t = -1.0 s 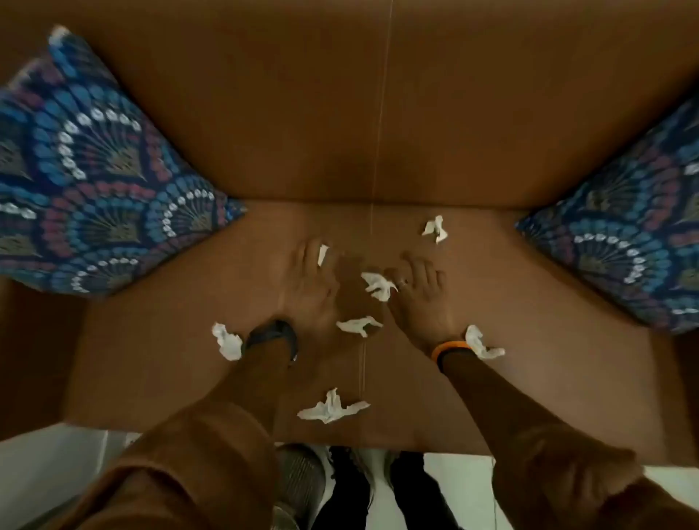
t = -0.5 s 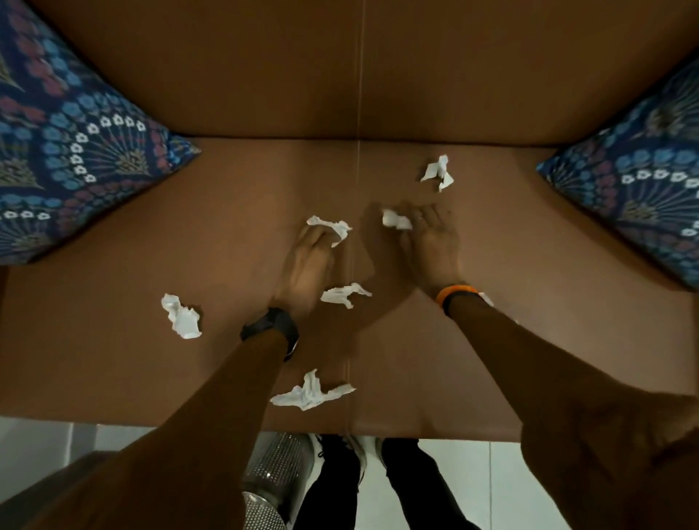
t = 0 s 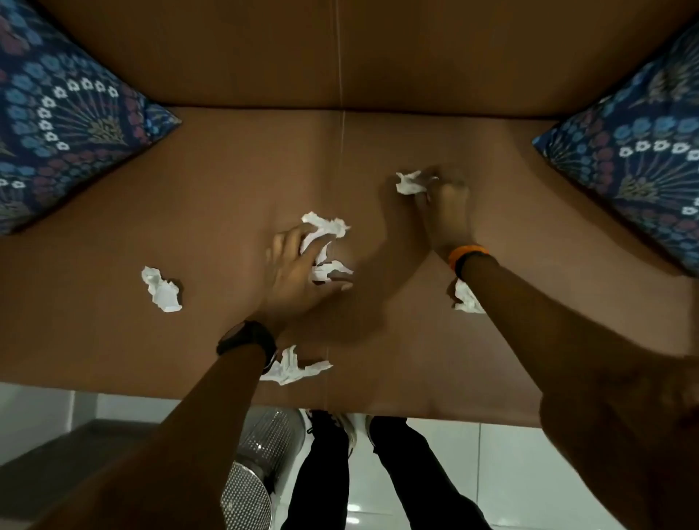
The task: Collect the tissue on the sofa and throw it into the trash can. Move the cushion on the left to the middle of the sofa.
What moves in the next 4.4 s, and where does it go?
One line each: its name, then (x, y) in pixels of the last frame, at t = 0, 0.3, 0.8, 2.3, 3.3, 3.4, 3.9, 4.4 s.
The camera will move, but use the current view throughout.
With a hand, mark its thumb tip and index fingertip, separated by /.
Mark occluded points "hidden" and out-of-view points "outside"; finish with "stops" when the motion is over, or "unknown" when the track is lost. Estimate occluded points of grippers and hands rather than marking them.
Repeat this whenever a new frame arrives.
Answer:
crumpled white tissue: (324, 227) (332, 251) hidden hidden hidden hidden hidden hidden
crumpled white tissue: (410, 182) (462, 290) (278, 369) (272, 352) (211, 487) (204, 495) hidden hidden
blue floral patterned cushion: (60, 120) (60, 120) (60, 120) (60, 120) (60, 120) (60, 120) (60, 120) outside
left hand: (351, 283)/(330, 240) (322, 276)/(336, 267) (255, 371)/(268, 350) (179, 317)/(162, 290) (219, 500)/(205, 483) (216, 507)/(195, 488) (21, 398)/outside outside
right hand: (425, 189)/(419, 176) (466, 301)/(467, 286) (290, 378)/(282, 364) (285, 371)/(283, 363) (223, 507)/(218, 481) (219, 509)/(209, 488) (23, 394)/(21, 350) outside/(42, 31)

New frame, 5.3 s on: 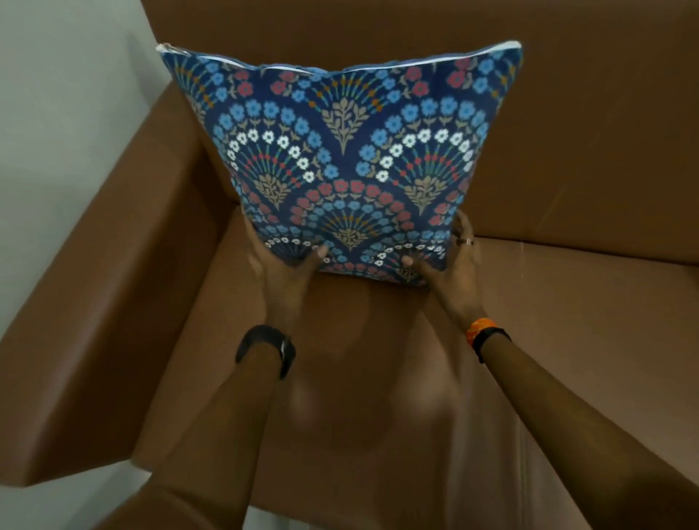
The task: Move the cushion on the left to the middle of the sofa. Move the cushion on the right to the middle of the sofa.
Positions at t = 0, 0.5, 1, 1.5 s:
blue floral patterned cushion: (341, 164) (572, 266) stops
left hand: (328, 247)/(255, 214) (570, 429)/(549, 365) outside outside
right hand: (402, 259)/(453, 214) (582, 419)/(620, 377) outside outside

